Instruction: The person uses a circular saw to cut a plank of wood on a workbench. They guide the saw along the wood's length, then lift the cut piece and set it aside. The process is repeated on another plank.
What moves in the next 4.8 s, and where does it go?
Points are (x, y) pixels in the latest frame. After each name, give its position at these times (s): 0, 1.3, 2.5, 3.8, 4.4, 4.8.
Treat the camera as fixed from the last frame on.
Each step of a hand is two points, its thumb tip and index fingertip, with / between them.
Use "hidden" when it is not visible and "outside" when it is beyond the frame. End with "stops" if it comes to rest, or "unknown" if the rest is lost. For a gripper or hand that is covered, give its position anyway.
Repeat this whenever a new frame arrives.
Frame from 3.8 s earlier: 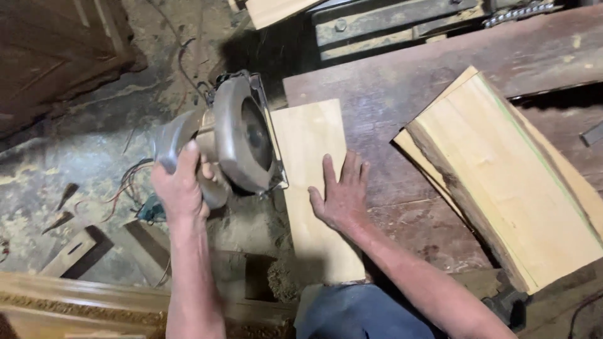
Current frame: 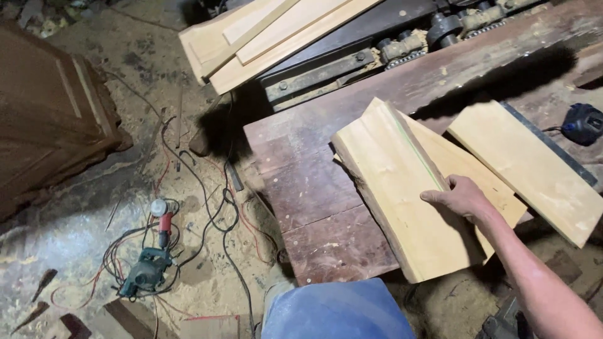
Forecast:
pale plank with green lines and bark edges: (405, 191) (284, 211) (286, 222) stops
right hand: (425, 198)/(443, 195) (308, 213)/(304, 197) (285, 210)/(289, 183) stops

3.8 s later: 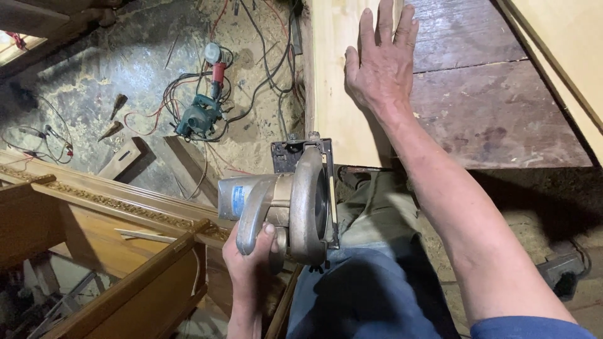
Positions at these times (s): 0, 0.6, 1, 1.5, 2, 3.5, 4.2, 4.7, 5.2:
silver circular saw: (283, 205) (281, 200) (280, 194) (279, 186) (280, 181) (275, 157) (268, 129) (264, 111) (264, 91)
pale plank with green lines and bark edges: (349, 71) (349, 71) (352, 65) (352, 60) (355, 58) (354, 46) (358, 40) stops
left hand: (271, 227)/(271, 239) (270, 218)/(271, 232) (270, 213)/(272, 218) (269, 205)/(268, 214) (269, 201)/(268, 210) (264, 174)/(265, 176) (264, 147)/(257, 162) (258, 126)/(253, 146) (257, 104)/(251, 125)
right hand: (349, 51)/(368, 9) (350, 53)/(366, 14) (350, 55)/(367, 13) (352, 56)/(367, 15) (353, 58)/(367, 17) (352, 57)/(366, 20) stops

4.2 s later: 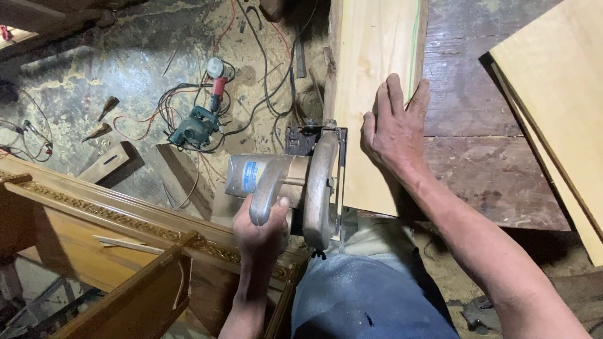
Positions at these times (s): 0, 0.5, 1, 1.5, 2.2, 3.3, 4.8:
silver circular saw: (292, 184) (291, 169) (292, 150) (293, 134) (295, 101) (298, 56) outside
left hand: (288, 201)/(280, 214) (285, 183)/(278, 200) (286, 163)/(277, 181) (290, 147)/(283, 164) (290, 112)/(285, 131) (291, 63)/(291, 83) outside/(292, 14)

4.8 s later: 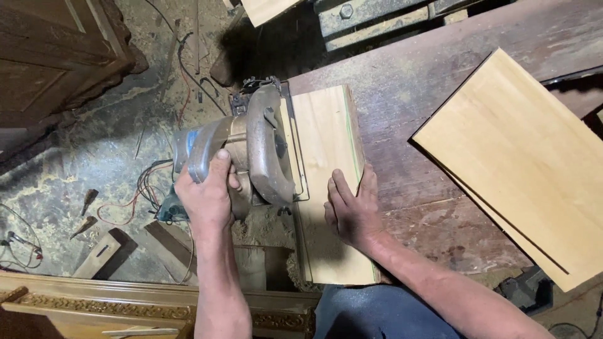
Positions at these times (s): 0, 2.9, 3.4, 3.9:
silver circular saw: (243, 146) hidden hidden outside
pale plank with green lines and bark edges: (330, 186) (350, 216) (329, 212) (321, 207)
right hand: (328, 204)/(331, 181) (358, 198)/(370, 187) (320, 200)/(326, 167) (316, 194)/(314, 165)

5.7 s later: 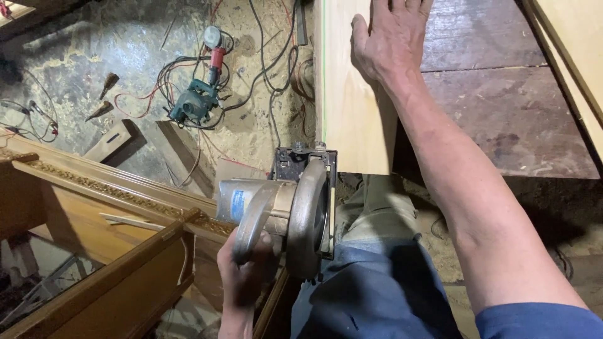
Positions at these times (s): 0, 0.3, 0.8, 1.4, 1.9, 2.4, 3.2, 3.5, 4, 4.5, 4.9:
silver circular saw: (281, 210) (282, 207) (282, 198) (283, 192) (283, 185) (283, 174) (282, 155) (282, 148) (281, 130) (280, 109) (279, 94)
pale plank with green lines and bark edges: hidden (358, 69) (358, 69) (360, 64) (359, 65) (360, 61) (361, 53) (363, 47) (364, 42) stops
left hand: (265, 236)/(265, 252) (267, 234)/(262, 254) (266, 225)/(269, 240) (267, 215)/(266, 231) (269, 207)/(268, 225) (267, 197)/(266, 215) (264, 183)/(264, 198) (264, 175)/(264, 188) (265, 157)/(264, 170) (263, 131)/(266, 143) (263, 114)/(265, 124)

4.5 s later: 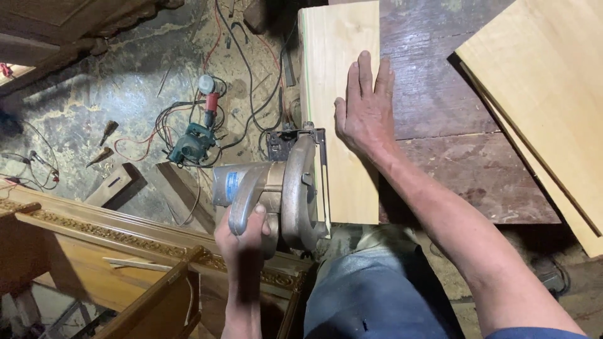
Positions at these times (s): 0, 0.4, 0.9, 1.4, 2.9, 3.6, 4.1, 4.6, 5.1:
silver circular saw: (273, 188) (272, 176) (269, 155) (269, 163) (265, 104) (263, 74) (265, 51) (242, 65) (227, 167)
pale plank with green lines and bark edges: (341, 113) (342, 114) (340, 114) (340, 129) (339, 136) (345, 137) (342, 135) (340, 133) (341, 129)
left hand: (260, 209)/(264, 220) (259, 195)/(262, 204) (259, 170)/(260, 184) (259, 173)/(266, 188) (252, 115)/(256, 132) (243, 74)/(248, 91) (242, 54)/(241, 67) (207, 61)/(214, 73) (216, 159)/(214, 163)
right hand: (340, 100)/(356, 61) (340, 101)/(356, 64) (338, 104)/(354, 67) (336, 114)/(350, 78) (337, 124)/(345, 91) (337, 124)/(346, 93) (338, 124)/(346, 94) (337, 122)/(347, 90) (316, 124)/(353, 81)

